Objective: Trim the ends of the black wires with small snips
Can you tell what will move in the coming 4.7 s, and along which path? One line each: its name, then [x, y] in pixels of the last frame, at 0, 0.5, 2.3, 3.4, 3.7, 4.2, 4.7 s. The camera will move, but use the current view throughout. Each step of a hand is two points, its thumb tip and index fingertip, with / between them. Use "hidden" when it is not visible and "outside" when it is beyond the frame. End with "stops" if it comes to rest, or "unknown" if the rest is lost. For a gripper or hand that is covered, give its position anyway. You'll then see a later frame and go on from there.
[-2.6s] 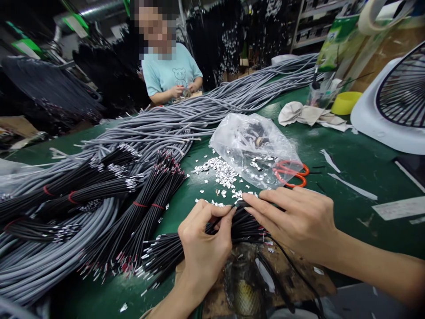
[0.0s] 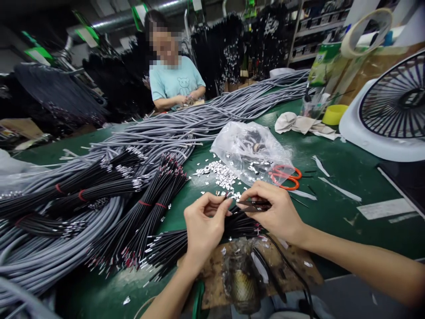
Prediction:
black wire bundle with red band: [185, 240] [187, 242] [211, 224] [209, 226] [206, 228] [205, 229] [203, 230]
small black snips: [256, 205] [260, 200] hidden [206, 305] hidden hidden hidden
left hand: [231, 199]/[226, 204] [228, 201]/[230, 210] [244, 204]/[240, 205] [247, 205]/[240, 206] [245, 205]/[240, 206] [245, 206]/[239, 207] [241, 207]/[233, 214]
right hand: [246, 205]/[241, 204] [246, 196]/[249, 209] unknown

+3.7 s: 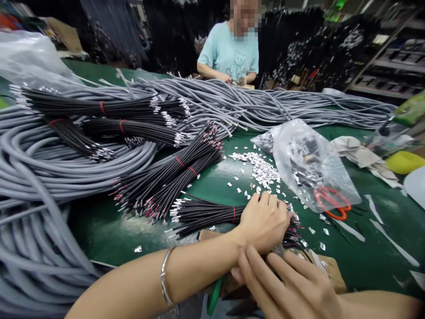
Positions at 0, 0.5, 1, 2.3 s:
black wire bundle with red band: [232, 214] [231, 215] [231, 215] [253, 213]
left hand: [293, 213]/[279, 210] [290, 213]/[277, 210] [285, 212]/[269, 214] [252, 230]/[246, 209]
right hand: [258, 276]/[241, 258] [263, 262]/[242, 243] [248, 273]/[242, 257] [288, 303]/[278, 297]

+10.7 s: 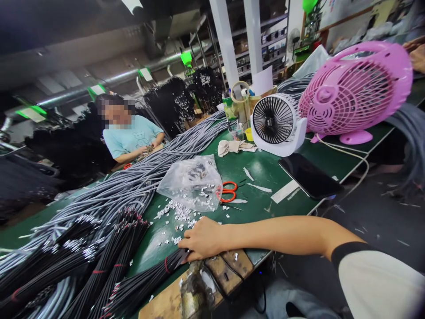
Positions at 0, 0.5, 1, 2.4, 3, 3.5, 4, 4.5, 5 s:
black wire bundle with red band: [163, 269] [164, 267] [179, 258] [171, 256] [177, 256] stops
small black snips: hidden hidden hidden [201, 215] [197, 226] [196, 231] [184, 223] stops
right hand: [180, 266]/[186, 247] [188, 260]/[188, 245] [203, 245]/[205, 235] [189, 225]/[191, 230] [189, 230]/[175, 226] [190, 231]/[175, 226] [185, 228]/[177, 215] [188, 227]/[181, 218] [188, 227]/[181, 218]

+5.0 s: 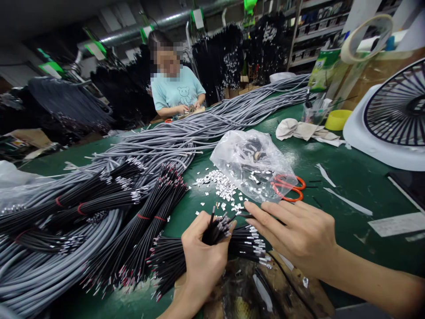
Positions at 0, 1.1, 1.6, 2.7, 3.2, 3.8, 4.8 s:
black wire bundle with red band: [230, 244] [232, 247] [234, 249] [230, 253] [232, 253] [235, 254] [234, 249]
small black snips: [248, 214] [250, 216] hidden [263, 220] [264, 221] [265, 218] [247, 230]
left hand: [231, 223]/[225, 228] [231, 222]/[228, 234] [231, 226]/[226, 240] [238, 226]/[236, 238] [239, 229]/[237, 234] [241, 227]/[235, 242] [241, 232]/[238, 241]
right hand: [255, 220]/[248, 205] [253, 220]/[246, 207] [261, 229]/[245, 215] [253, 223]/[244, 221] [247, 223]/[244, 230] [249, 224]/[240, 221] [257, 224]/[252, 228]

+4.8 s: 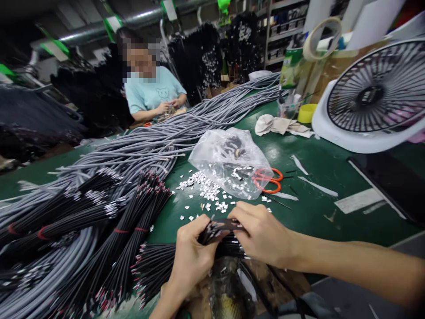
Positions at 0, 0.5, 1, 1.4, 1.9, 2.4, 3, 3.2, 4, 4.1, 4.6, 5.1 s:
black wire bundle with red band: [218, 248] [218, 251] [215, 258] [219, 254] [214, 248] [210, 251] [210, 253] [210, 253] [211, 254] [211, 254] [210, 250] [209, 254]
small black snips: [229, 227] [241, 209] [234, 242] [235, 250] [239, 219] [245, 206] [248, 218] [242, 222] [225, 212] [224, 213] [244, 214] [246, 214]
left hand: [224, 230]/[221, 240] [225, 224]/[223, 237] [222, 227]/[223, 234] [221, 228]/[218, 237] [217, 223]/[219, 223] [214, 215]/[210, 228] [213, 222]/[209, 236] [212, 220]/[205, 240] [213, 222]/[206, 241] [212, 223]/[206, 241] [213, 224]/[210, 229] [213, 221]/[214, 228]
right hand: [238, 220]/[234, 225] [226, 219]/[221, 215] [234, 225]/[231, 234] [241, 224]/[233, 231] [231, 218]/[223, 210] [242, 208]/[228, 205] [232, 220]/[218, 211] [228, 224]/[219, 208] [233, 218]/[224, 205] [232, 219]/[224, 207] [226, 215]/[219, 213] [227, 213]/[222, 216]

